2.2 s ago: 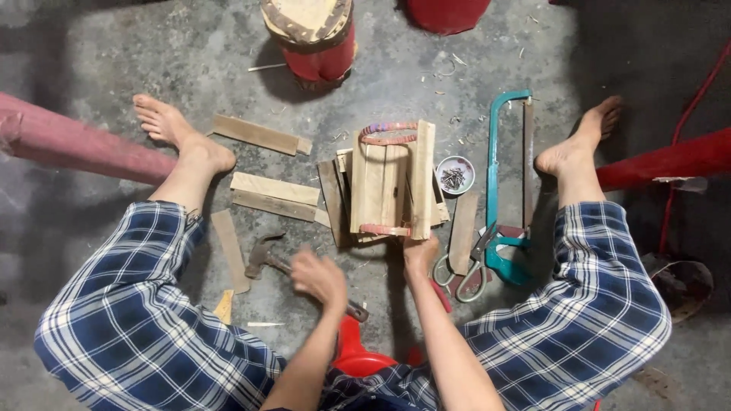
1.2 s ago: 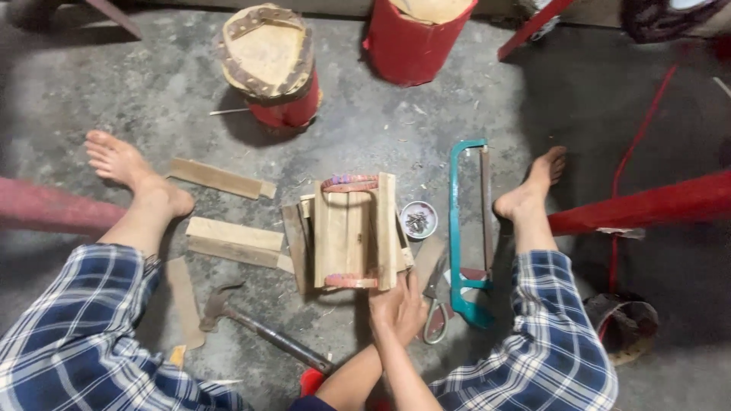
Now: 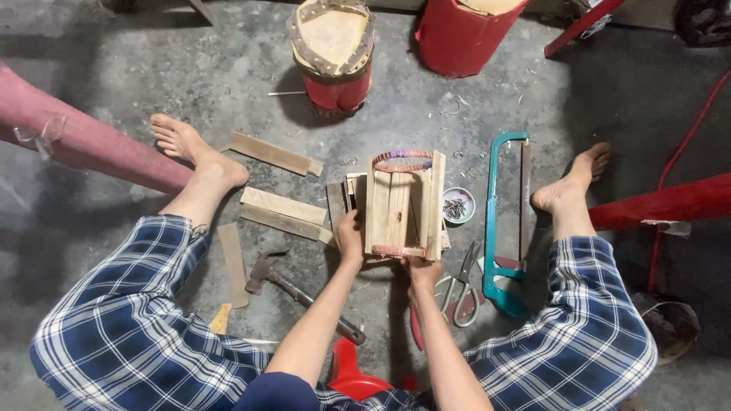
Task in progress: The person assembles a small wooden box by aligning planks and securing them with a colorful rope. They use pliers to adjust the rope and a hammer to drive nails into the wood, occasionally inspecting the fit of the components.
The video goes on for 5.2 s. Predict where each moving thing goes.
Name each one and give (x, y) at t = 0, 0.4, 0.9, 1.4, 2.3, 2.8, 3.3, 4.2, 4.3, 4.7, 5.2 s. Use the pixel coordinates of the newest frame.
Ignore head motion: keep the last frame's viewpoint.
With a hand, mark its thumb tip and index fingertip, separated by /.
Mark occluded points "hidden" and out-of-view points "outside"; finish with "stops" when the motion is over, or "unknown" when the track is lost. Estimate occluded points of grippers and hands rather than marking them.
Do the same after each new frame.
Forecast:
wooden slat box frame with colorful hoops: (404, 205) (401, 207) (399, 206) (401, 214) (404, 201) (402, 200) (397, 201) (398, 203) (397, 203) (393, 206) (389, 207)
thin brown wooden slat: (416, 213) (413, 214) (416, 208) (418, 214) (420, 206) (418, 205) (413, 206) (416, 209) (416, 209) (411, 208) (400, 216)
left hand: (360, 218)/(359, 211) (374, 260)/(362, 227) (383, 256)/(374, 252) (382, 253)/(372, 249) (386, 248)/(379, 246) (386, 246)/(379, 246) (390, 255)/(386, 246) (402, 261)/(400, 265) (402, 259)/(400, 264) (401, 262)/(402, 254) (399, 266)/(397, 267)
right hand: (412, 258)/(418, 252) (414, 257)/(416, 253) (419, 251)/(423, 250) (415, 257)/(417, 256) (425, 245)/(429, 245) (425, 243)/(429, 243) (423, 248)/(427, 244) (422, 248)/(427, 248) (420, 247)/(425, 248) (418, 249)/(422, 250) (419, 256)/(417, 251)

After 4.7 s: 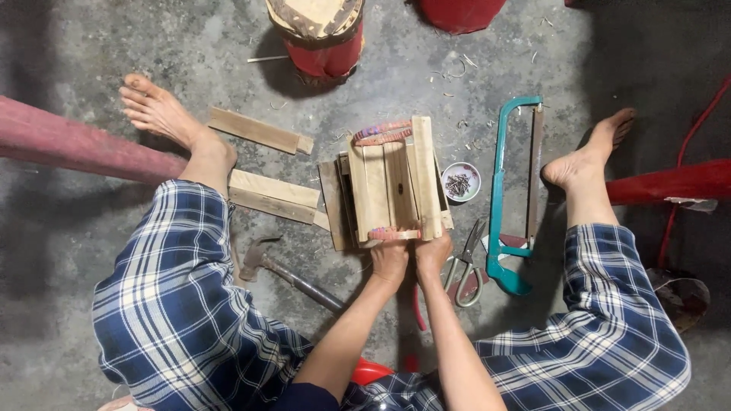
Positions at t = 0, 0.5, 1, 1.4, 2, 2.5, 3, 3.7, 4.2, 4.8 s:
thin brown wooden slat: (412, 183) (400, 190) (401, 190) stops
right hand: (420, 226)/(424, 226) (422, 233)/(419, 228) (470, 200)/(455, 181) (470, 194)/(460, 180) (464, 196)/(453, 185) (464, 187)/(457, 183) (467, 197)/(457, 188) (471, 198)/(462, 184) (469, 199)/(460, 187) (467, 198)/(463, 180)

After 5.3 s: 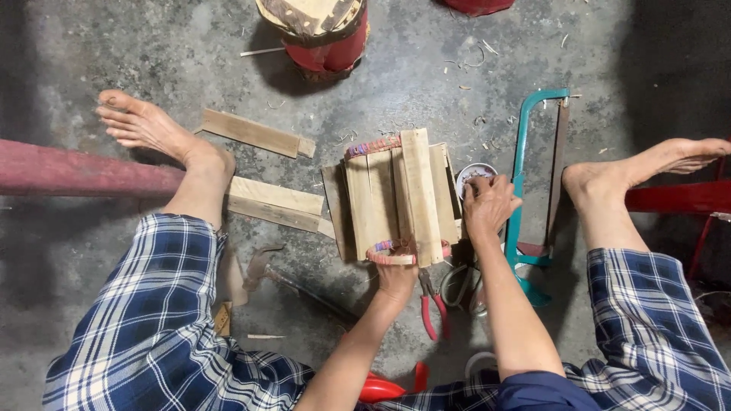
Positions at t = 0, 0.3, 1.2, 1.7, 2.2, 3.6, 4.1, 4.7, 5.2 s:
claw hammer: (299, 290) (299, 290) (299, 290) (299, 290) (299, 290) (299, 290) (320, 282) (334, 319) (423, 374)
small metal nail: hidden hidden hidden (471, 180) (449, 232) hidden hidden hidden hidden
left hand: (413, 246)/(414, 246) (410, 249)/(415, 248) (409, 249)/(412, 253) (411, 249)/(409, 258) (407, 255)/(405, 263) (401, 265)/(398, 261) (327, 258)/(298, 262) (330, 285)/(322, 283) (442, 345)/(429, 325)
right hand: (469, 186)/(471, 186) (470, 179)/(470, 184) (469, 184)/(475, 181) (479, 185)/(475, 180) (457, 236)/(460, 222) (453, 249)/(456, 243) (445, 257)/(444, 251) (501, 255)/(504, 245) (511, 295)/(519, 287)

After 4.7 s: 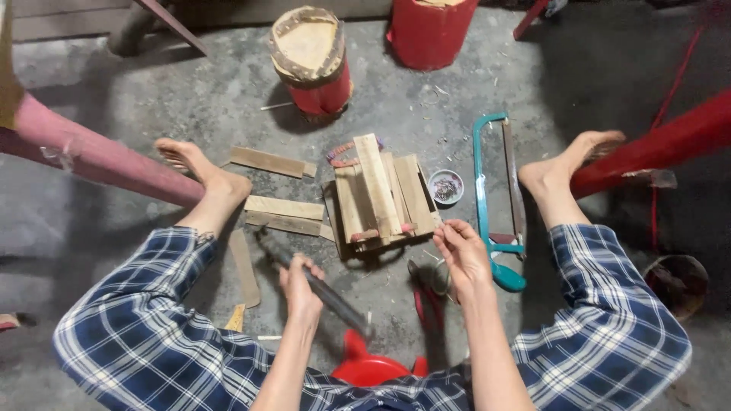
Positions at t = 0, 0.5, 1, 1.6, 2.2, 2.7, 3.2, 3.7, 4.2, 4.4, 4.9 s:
claw hammer: (306, 277) (361, 276) (373, 264) (331, 259) (317, 274) (325, 269) (335, 268) (339, 270) (334, 271) (334, 274) (321, 273)
red-handled pliers: (424, 293) (424, 293) (425, 294) (426, 294) (426, 273) (416, 310) (425, 261) (409, 243) (392, 253) (384, 258) (397, 256)
left hand: (306, 256)/(299, 256) (383, 268)/(374, 258) (397, 253)/(392, 247) (360, 255)/(355, 240) (352, 263)/(350, 247) (359, 256)/(354, 236) (372, 258)/(365, 239) (375, 261)/(365, 243) (371, 258)/(361, 240) (381, 259)/(363, 248) (355, 249)/(345, 232)
right hand: (446, 228)/(449, 222) (440, 237)/(446, 229) (399, 248)/(402, 243) (418, 293)/(425, 280) (433, 258)/(420, 251) (412, 311)/(398, 285) (408, 259)/(401, 249) (382, 259)/(383, 254) (382, 268)/(381, 264) (384, 272)/(385, 266) (386, 261)/(377, 270)

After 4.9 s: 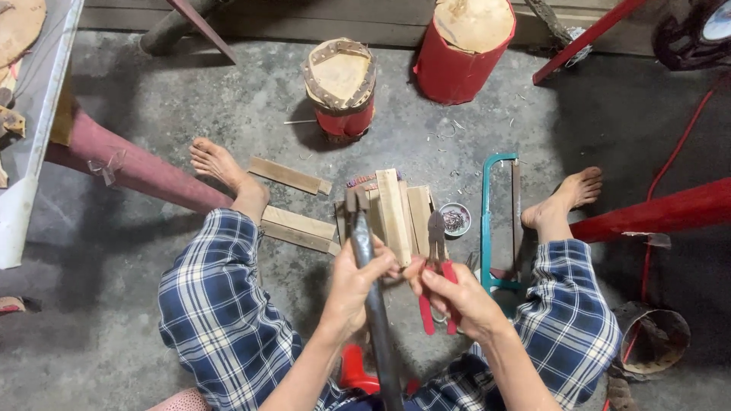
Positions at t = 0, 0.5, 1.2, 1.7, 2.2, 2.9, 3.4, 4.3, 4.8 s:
claw hammer: (370, 280) (350, 272) (362, 279) (364, 277) (363, 275) (357, 250) (373, 277) (362, 266) (362, 270)
red-handled pliers: (437, 269) (411, 298) (407, 285) (405, 285) (405, 284) (450, 270) (453, 288) (439, 291) (441, 291)
small metal nail: hidden hidden (383, 243) (384, 242) (384, 244) (437, 224) (431, 249) (408, 263) (409, 262)
left hand: (395, 259)/(385, 243) (369, 246)/(355, 231) (376, 247)/(362, 233) (377, 248)/(363, 232) (378, 247)/(365, 234) (363, 251)/(377, 242) (383, 278)/(387, 261) (362, 262)/(379, 277) (367, 261)/(385, 268)
right hand: (423, 272)/(412, 279) (398, 304)/(385, 303) (391, 294)/(385, 296) (390, 291)/(386, 301) (392, 289)/(392, 296) (433, 275)/(426, 286) (439, 296)/(432, 310) (424, 298)/(422, 309) (425, 295)/(427, 303)

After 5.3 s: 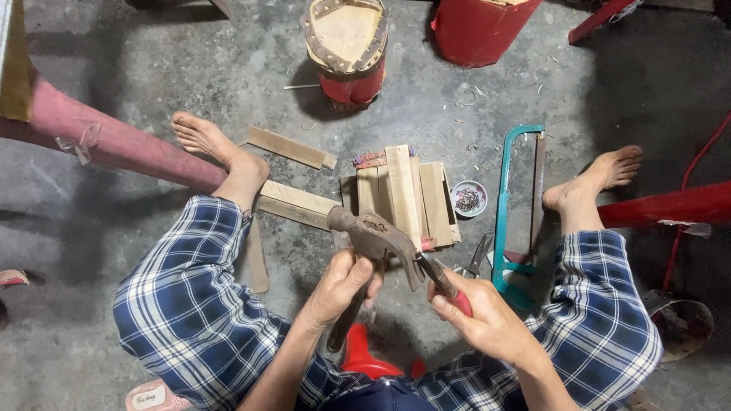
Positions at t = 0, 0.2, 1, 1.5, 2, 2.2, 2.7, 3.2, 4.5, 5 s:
claw hammer: (361, 272) (360, 275) (350, 279) (353, 281) (352, 281) (352, 282) (357, 285) (358, 285) (345, 258) (345, 259)
red-handled pliers: (448, 293) (448, 289) (440, 266) (438, 258) (438, 254) (437, 253) (434, 258) (438, 266) (440, 289) (440, 292)
left hand: (368, 263)/(384, 265) (372, 263)/(384, 266) (375, 247)/(379, 259) (378, 236)/(380, 263) (380, 242)/(374, 243) (381, 241)/(372, 243) (372, 236)/(379, 252) (372, 235)/(382, 250) (365, 247)/(369, 254) (364, 249)/(366, 261)
right hand: (430, 296)/(433, 306) (433, 298)/(435, 302) (444, 284)/(445, 277) (445, 267)/(445, 268) (444, 261)/(448, 260) (446, 260)/(450, 259) (425, 270)/(437, 282) (419, 264)/(429, 290) (429, 296)/(426, 312) (430, 302)/(428, 320)

